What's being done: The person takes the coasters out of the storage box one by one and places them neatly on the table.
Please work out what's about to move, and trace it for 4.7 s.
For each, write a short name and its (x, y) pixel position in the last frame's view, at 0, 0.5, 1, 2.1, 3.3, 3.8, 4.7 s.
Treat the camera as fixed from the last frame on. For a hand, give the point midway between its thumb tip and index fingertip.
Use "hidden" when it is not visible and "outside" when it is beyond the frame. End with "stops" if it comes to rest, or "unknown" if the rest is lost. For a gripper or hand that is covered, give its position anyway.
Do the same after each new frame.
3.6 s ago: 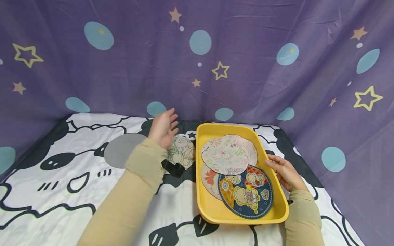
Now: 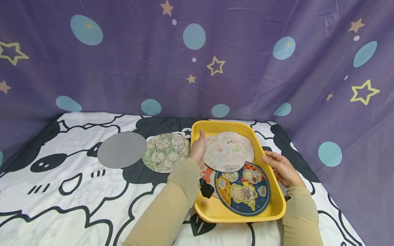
left hand: (197, 133) (198, 133) (202, 138) (204, 141) (208, 143) (212, 145) (210, 141)

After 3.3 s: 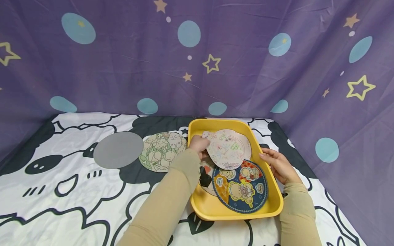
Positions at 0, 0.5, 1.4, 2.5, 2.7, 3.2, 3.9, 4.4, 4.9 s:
white coaster with colorful doodles: (223, 150) (224, 148) (223, 144) (225, 142) (225, 140) (226, 138) (227, 136) (229, 132) (229, 127)
left hand: (205, 141) (209, 143) (207, 139) (208, 137) (208, 136) (208, 134) (208, 133) (209, 130) (210, 126)

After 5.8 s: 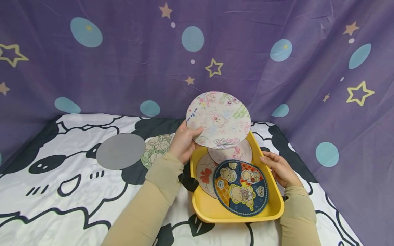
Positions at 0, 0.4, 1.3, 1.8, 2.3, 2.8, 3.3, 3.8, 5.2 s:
white coaster with colorful doodles: (219, 120) (203, 121) (183, 125) (170, 124) (165, 123) (153, 120) (118, 116) (104, 120) (69, 132)
left hand: (197, 120) (183, 123) (163, 128) (152, 128) (147, 128) (135, 126) (106, 122) (90, 126) (57, 142)

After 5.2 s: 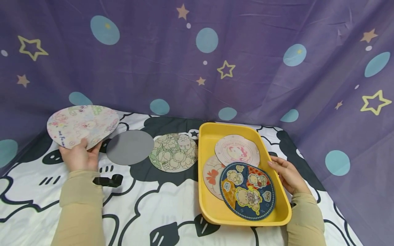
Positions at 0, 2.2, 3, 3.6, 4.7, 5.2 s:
white coaster with colorful doodles: (83, 126) (80, 140) (81, 142) stops
left hand: (71, 135) (70, 143) unknown

